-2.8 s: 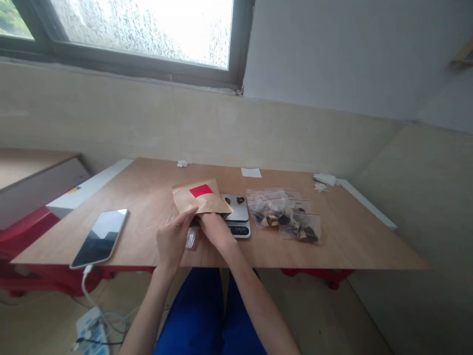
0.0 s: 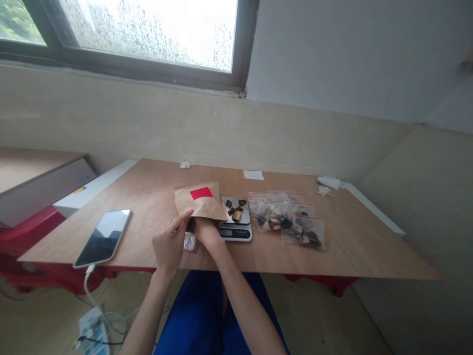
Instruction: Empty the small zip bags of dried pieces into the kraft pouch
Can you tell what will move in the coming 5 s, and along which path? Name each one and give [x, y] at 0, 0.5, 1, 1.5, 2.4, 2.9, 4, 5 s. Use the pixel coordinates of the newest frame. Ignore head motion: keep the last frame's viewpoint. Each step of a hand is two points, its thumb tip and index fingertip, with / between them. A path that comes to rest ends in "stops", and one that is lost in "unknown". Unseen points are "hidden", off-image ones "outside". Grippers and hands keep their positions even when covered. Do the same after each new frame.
kraft pouch with red label: [200, 201] [200, 199] [200, 194] [199, 194] [198, 194] [198, 195] [196, 195] [192, 195]
left hand: [186, 219]/[190, 210] [189, 215]/[193, 207] [190, 202]/[191, 197] [187, 200]/[188, 195] [183, 199]/[184, 195] [183, 200]/[184, 195] [180, 202]/[182, 197] [180, 218]/[182, 210]
right hand: [190, 212]/[187, 202] [198, 222]/[195, 219] [219, 211]/[216, 219] [252, 197]/[246, 204] [239, 196]/[236, 193] [229, 195]/[224, 191] [249, 216]/[243, 212] unknown

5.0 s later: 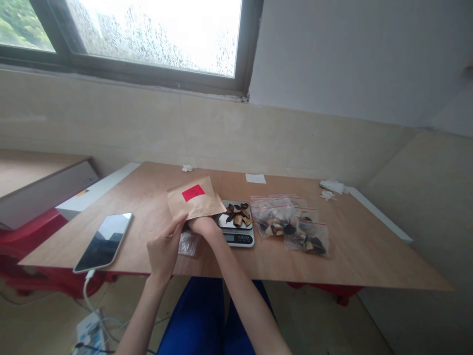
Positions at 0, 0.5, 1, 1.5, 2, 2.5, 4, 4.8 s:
left hand: [182, 222]/[184, 214] [186, 227]/[189, 219] [186, 221]/[187, 214] [182, 212]/[182, 206] [177, 208]/[178, 203] [178, 210]/[179, 204] [185, 231]/[188, 223] [187, 201]/[186, 195]

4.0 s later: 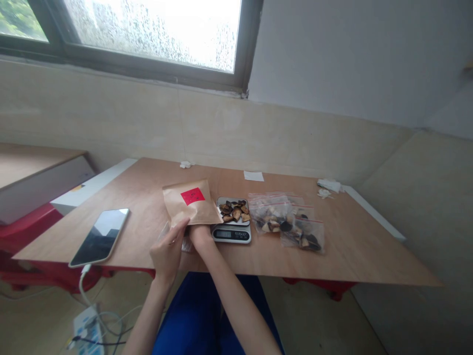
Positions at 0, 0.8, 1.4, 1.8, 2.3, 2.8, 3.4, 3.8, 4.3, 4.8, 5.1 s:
kraft pouch with red label: [191, 203] [194, 195] [186, 177] [184, 171] stops
small clear zip bag: [186, 245] [186, 245] [186, 245] [186, 245] [183, 223] [193, 226] [213, 222] [206, 215] [210, 220] stops
left hand: [182, 227]/[185, 219] [184, 197]/[183, 191] [149, 152]/[158, 155] [167, 190]/[160, 185] [202, 231]/[196, 232] [206, 231]/[201, 237] [190, 224]/[189, 236] [195, 211]/[194, 221] [199, 216]/[201, 222] stops
right hand: [186, 213]/[187, 204] [240, 230]/[233, 226] [245, 227]/[239, 218] [274, 226]/[264, 221] [265, 234]/[254, 231] [236, 232]/[229, 229] [237, 226]/[235, 235] [255, 224]/[252, 220] [234, 212]/[241, 203] [237, 211]/[239, 208] [240, 204]/[240, 203]

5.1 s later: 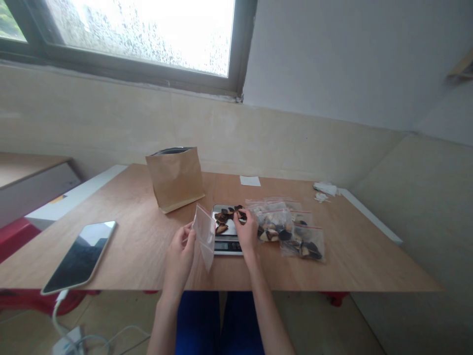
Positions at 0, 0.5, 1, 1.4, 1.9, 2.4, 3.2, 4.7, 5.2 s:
pile of dark dried pieces: [229, 217] [222, 219] [223, 218] [224, 217] [224, 218] [205, 224] [195, 243] stops
left hand: [194, 228]/[197, 233] [199, 230]/[201, 225] [187, 229]/[189, 235] stops
right hand: [237, 213]/[237, 211] [209, 223]/[210, 217] [219, 210]/[218, 204] [216, 219]/[218, 214] [222, 206]/[225, 209] [201, 211]/[202, 217] [222, 219]/[223, 217] [235, 210]/[233, 203] [221, 213]/[215, 210]

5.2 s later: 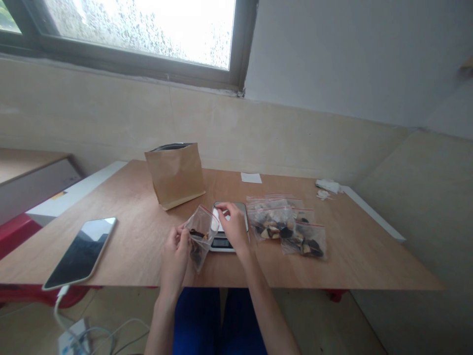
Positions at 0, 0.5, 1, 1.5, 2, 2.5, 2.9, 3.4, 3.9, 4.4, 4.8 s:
small clear zip bag: [200, 236] [196, 235] [214, 235] [222, 249] [230, 255] [235, 253] [235, 250] [232, 252] [235, 252] [233, 255] [228, 257]
pile of dark dried pieces: [197, 241] [196, 238] [214, 248] [224, 260] [233, 266] [243, 261] [240, 257] [239, 261] [240, 260] [235, 261] [231, 263]
left hand: [189, 228]/[190, 235] [184, 229]/[187, 233] [194, 225]/[196, 228] [204, 231]/[202, 228] [205, 231]/[209, 233] [208, 236]/[212, 237] [208, 232]/[210, 233] [213, 234]/[215, 236] [214, 236]/[215, 235] [220, 241]/[220, 239] [213, 242]/[214, 241]
right hand: [221, 210]/[215, 208] [204, 245]/[218, 220] [225, 241]/[226, 233] [250, 238]/[234, 228] [260, 233]/[253, 234] [274, 233]/[259, 237] [271, 233]/[257, 236] [260, 237]/[254, 235] [261, 238]/[256, 237] [247, 241]/[244, 239] [243, 245]/[241, 243]

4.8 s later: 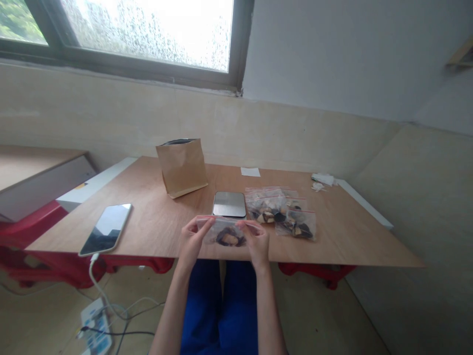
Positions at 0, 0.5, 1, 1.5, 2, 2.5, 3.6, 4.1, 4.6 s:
kraft pouch with red label: [183, 168] [183, 168] [183, 168] [183, 168] [183, 168] [183, 168] hidden [194, 176] [195, 175]
small clear zip bag: [227, 233] [227, 233] [228, 232] [227, 234] [224, 234] [271, 228] stops
pile of dark dried pieces: [230, 238] [228, 238] [230, 237] [227, 239] [225, 240] [271, 235] stops
left hand: [215, 220]/[215, 220] [223, 223]/[224, 227] [225, 224]/[225, 227] [226, 224]/[227, 224] [210, 215]/[220, 223] [192, 217]/[199, 221] unknown
right hand: [240, 223]/[238, 223] [233, 225]/[233, 226] [233, 223]/[233, 226] [228, 223]/[229, 225] [238, 218]/[232, 222] [287, 210]/[282, 212] [284, 223]/[282, 218] stops

